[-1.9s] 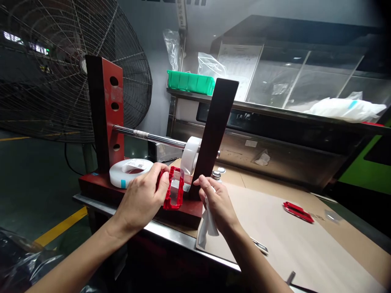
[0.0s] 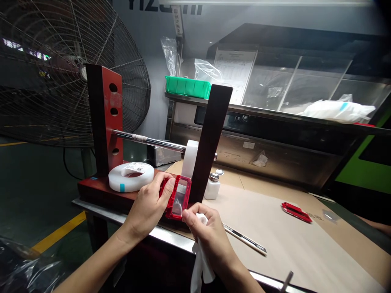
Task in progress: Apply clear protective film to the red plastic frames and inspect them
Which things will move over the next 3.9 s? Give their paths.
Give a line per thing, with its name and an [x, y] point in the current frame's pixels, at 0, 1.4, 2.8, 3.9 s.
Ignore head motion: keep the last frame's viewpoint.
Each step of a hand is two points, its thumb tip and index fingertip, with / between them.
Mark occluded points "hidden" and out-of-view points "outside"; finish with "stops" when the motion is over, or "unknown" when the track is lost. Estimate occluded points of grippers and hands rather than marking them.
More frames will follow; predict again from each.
white wiping cloth: [201, 260] [205, 270] [208, 272] [210, 280]
left hand: [176, 179]/[173, 184] [184, 189]/[173, 185] [183, 190]/[172, 185] [181, 186]/[172, 187]
right hand: [182, 211]/[188, 223] [183, 218]/[192, 234] [187, 217]/[193, 226] [183, 228]/[175, 219]

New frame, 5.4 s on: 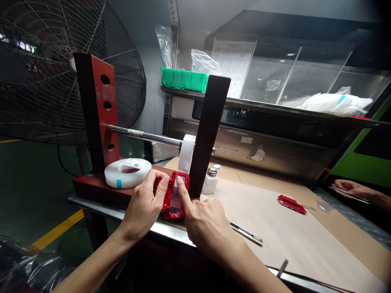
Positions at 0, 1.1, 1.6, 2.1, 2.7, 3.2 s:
red plastic frame: [176, 195] [173, 193] [172, 193] [169, 196] [167, 199] [174, 214]
white wiping cloth: hidden [260, 263] [247, 239] hidden hidden [256, 258]
slim metal knife: [242, 231] [222, 220] [222, 197] [195, 178] [191, 180] [216, 215]
left hand: [172, 177]/[168, 182] [171, 173]/[168, 179] [180, 177]/[164, 182] [176, 178]/[161, 185] [176, 179]/[160, 188] [179, 188]/[167, 202]
right hand: [194, 215]/[179, 179] [227, 218]/[228, 221] [225, 202]/[221, 197] [202, 178]/[196, 177] [201, 181]/[194, 179] [221, 218]/[217, 214]

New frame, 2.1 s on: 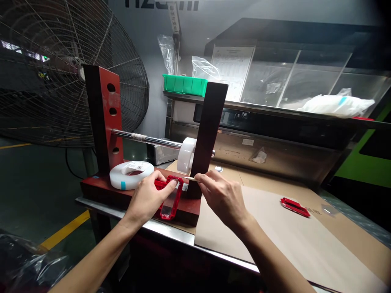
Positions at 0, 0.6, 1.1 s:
red plastic frame: [170, 198] [169, 200] [175, 216]
slim metal knife: [195, 180] [191, 182] [217, 217]
left hand: [178, 180]/[164, 187] [177, 182]/[162, 190] [181, 190]/[169, 204]
right hand: [202, 180]/[197, 179] [202, 183]/[195, 182] [222, 220]/[218, 216]

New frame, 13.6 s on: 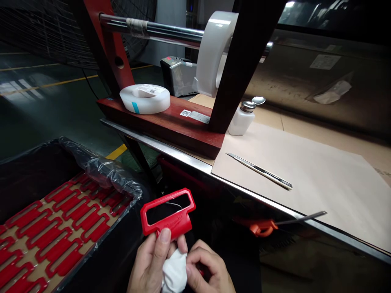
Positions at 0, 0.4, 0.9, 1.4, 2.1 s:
red plastic frame: hidden [198, 266] [191, 279] hidden hidden
white wiping cloth: [175, 272] [167, 260] [177, 254] [175, 265] [166, 281]
right hand: [181, 276]/[181, 275] [187, 270]/[187, 251] [189, 259]/[181, 261] [183, 261]/[185, 261] outside/[165, 282]

